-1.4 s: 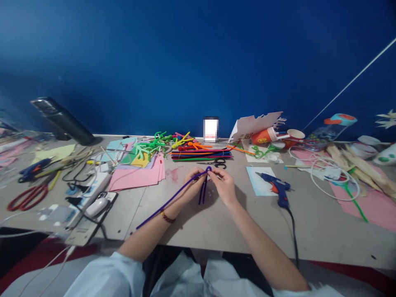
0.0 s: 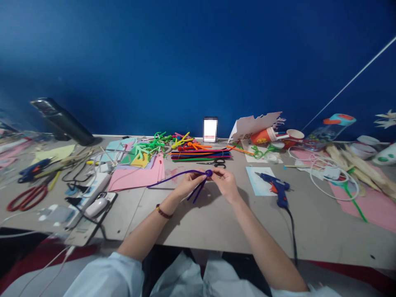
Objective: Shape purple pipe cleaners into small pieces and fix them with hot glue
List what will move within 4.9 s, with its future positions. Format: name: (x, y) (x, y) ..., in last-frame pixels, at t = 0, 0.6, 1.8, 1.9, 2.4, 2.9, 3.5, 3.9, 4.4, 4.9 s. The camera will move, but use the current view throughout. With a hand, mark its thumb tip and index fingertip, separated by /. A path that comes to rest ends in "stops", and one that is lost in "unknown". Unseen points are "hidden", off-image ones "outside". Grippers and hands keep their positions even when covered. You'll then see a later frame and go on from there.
right hand: (209, 173)/(209, 173) (212, 172)/(210, 172) (213, 171)/(211, 172) (214, 169)/(211, 170) (210, 170)/(211, 169) (208, 173)/(208, 172) (209, 172)/(209, 173) (208, 172)/(208, 174) (216, 168)/(213, 165) (211, 173)/(206, 173)

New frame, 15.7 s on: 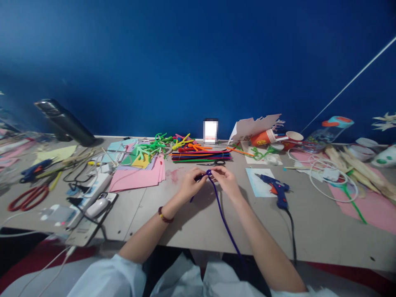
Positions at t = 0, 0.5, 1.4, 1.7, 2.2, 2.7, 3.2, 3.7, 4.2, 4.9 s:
left hand: (208, 176)/(208, 177) (207, 179)/(208, 182) (209, 175)/(207, 179) (209, 174)/(208, 178) (208, 176)/(208, 177) (195, 168)/(196, 165) (207, 174)/(207, 175) (207, 174)/(207, 177) (208, 174)/(206, 181) (208, 174)/(206, 177)
right hand: (212, 171)/(211, 170) (210, 173)/(211, 171) (220, 173)/(214, 168) (215, 172)/(213, 169) (211, 173)/(210, 173) (216, 170)/(217, 169) (211, 172)/(212, 171) stops

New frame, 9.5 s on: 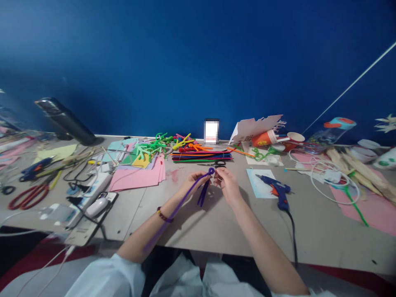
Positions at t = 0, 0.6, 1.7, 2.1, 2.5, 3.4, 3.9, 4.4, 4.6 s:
left hand: (211, 176)/(211, 178) (209, 174)/(209, 176) (208, 175)/(205, 179) (208, 174)/(207, 176) (208, 176)/(206, 179) (206, 178)/(209, 176) (205, 180)/(207, 178) (204, 174)/(205, 173) (204, 174)/(204, 173)
right hand: (217, 170)/(216, 172) (214, 171)/(214, 171) (209, 173)/(210, 171) (210, 173)/(209, 172) (210, 173)/(209, 173) (209, 174)/(209, 175) (208, 175)/(207, 177) (212, 173)/(211, 173) (213, 172)/(212, 172)

